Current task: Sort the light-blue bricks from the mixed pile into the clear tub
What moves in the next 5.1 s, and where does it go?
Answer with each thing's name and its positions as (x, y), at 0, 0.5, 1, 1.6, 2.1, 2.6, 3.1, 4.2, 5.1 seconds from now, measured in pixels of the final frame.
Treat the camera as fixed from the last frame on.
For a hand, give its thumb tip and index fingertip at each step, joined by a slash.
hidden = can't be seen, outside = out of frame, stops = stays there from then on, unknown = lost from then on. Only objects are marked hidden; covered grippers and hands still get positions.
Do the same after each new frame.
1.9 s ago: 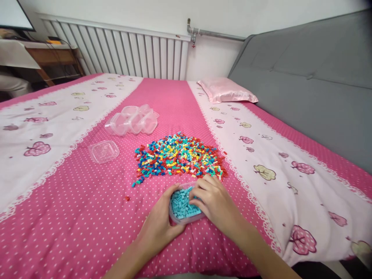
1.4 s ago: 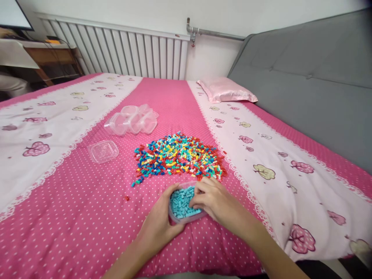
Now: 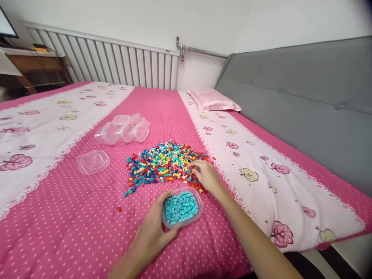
light-blue brick: hidden hidden hidden hidden hidden hidden hidden (196, 168) (185, 196)
left hand: (172, 222)/(170, 194) (172, 223)/(170, 193) (172, 223)/(170, 194) (172, 222)/(169, 194) (172, 222)/(167, 193) (173, 221)/(167, 193) (172, 222)/(167, 194) (172, 222)/(169, 194) (180, 225)/(169, 192)
right hand: (194, 169)/(189, 168) (187, 169)/(186, 170) (202, 169)/(198, 169) (198, 167)/(193, 170) (196, 170)/(193, 170) (196, 170)/(195, 171) (197, 173)/(195, 174) (195, 169)/(192, 169) (186, 196)/(182, 198)

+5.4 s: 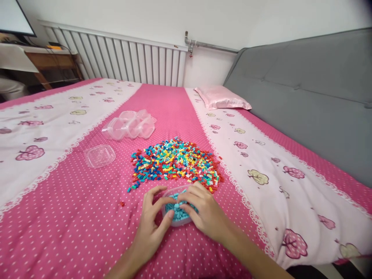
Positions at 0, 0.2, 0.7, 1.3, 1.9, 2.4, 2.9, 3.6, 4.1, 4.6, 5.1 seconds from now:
left hand: (169, 208)/(174, 202) (170, 208)/(172, 208) (171, 210)/(173, 212) (172, 214)/(175, 215) (171, 213)/(175, 212) stops
right hand: (181, 203)/(176, 205) (178, 207)/(174, 209) (184, 196)/(184, 194) (184, 198)/(187, 213) (181, 213)/(171, 215) (178, 214)/(177, 213) (176, 218)/(175, 220) (178, 215)/(177, 218) (182, 211)/(180, 213) (187, 203)/(184, 205) (187, 205)/(185, 210)

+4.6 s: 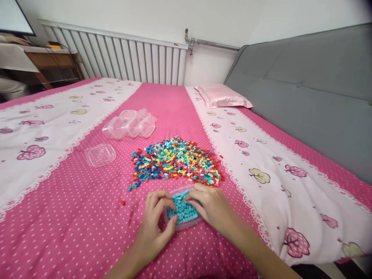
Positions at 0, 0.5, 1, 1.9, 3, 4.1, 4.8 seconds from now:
right hand: (188, 202)/(185, 204) (187, 204)/(186, 208) (190, 207)/(189, 210) (205, 183)/(197, 190) (199, 185)/(193, 183) (184, 205)/(187, 204) (187, 201)/(185, 202)

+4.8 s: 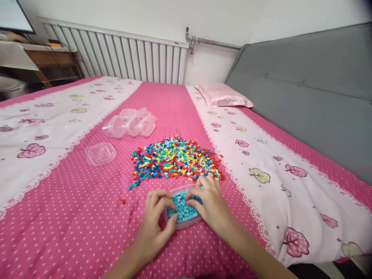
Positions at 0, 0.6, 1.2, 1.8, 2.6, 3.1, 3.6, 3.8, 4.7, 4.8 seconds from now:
right hand: (186, 200)/(185, 201) (187, 202)/(188, 203) (204, 183)/(197, 187) (192, 186)/(200, 189) (191, 196)/(188, 198) (189, 199)/(184, 200) (191, 198)/(185, 198) (199, 184)/(194, 188) (206, 164)/(200, 166) (206, 166)/(200, 166)

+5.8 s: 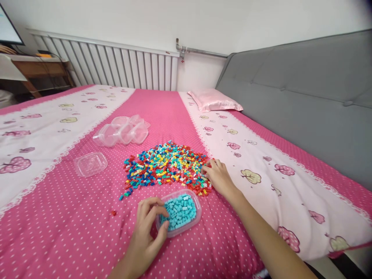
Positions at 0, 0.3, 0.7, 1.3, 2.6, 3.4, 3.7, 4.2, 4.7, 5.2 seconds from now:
clear tub of light-blue bricks: (178, 213) (179, 213) (179, 213) (179, 213) (178, 214) (179, 215) (178, 216) (167, 215) (157, 217) (163, 215)
left hand: (164, 219)/(167, 218) (165, 220)/(167, 219) (164, 219)/(167, 219) (165, 219)/(168, 219) (165, 220)/(167, 220) (164, 222)/(167, 215) (163, 224)/(166, 217) (154, 213)/(157, 203) (144, 209)/(143, 198) (150, 211)/(145, 198)
right hand: (205, 173)/(202, 174) (204, 173)/(200, 175) (202, 170)/(200, 171) (190, 201)/(187, 202) (186, 205)/(185, 207) (195, 190)/(192, 193) (195, 234)/(183, 191) (177, 234)/(174, 194) (172, 224)/(172, 191) (200, 183)/(197, 175)

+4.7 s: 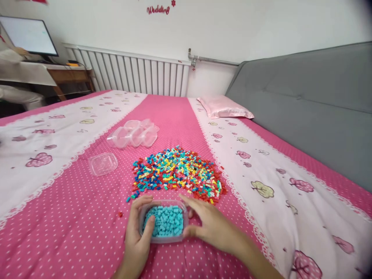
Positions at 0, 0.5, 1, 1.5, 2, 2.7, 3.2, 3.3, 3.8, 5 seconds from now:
clear tub of light-blue bricks: (163, 222) (169, 220) (169, 220) (169, 221) (169, 221) (169, 221) (169, 221) (169, 221) (170, 221) (178, 225)
left hand: (151, 212)/(150, 201) (156, 215)/(153, 201) (157, 216)/(154, 202) (157, 216)/(155, 203) (157, 216)/(155, 203) (158, 217)/(156, 204) (158, 217)/(156, 203) (158, 217)/(156, 203) (158, 216)/(157, 203) (168, 225)/(169, 209)
right hand: (178, 231)/(179, 197) (207, 191)/(205, 182) (202, 196)/(199, 194) (201, 192)/(195, 188) (203, 192)/(197, 184) (211, 186)/(208, 187) (214, 188)/(200, 184) (210, 185)/(200, 183) (203, 183)/(201, 185) (185, 212)/(183, 213)

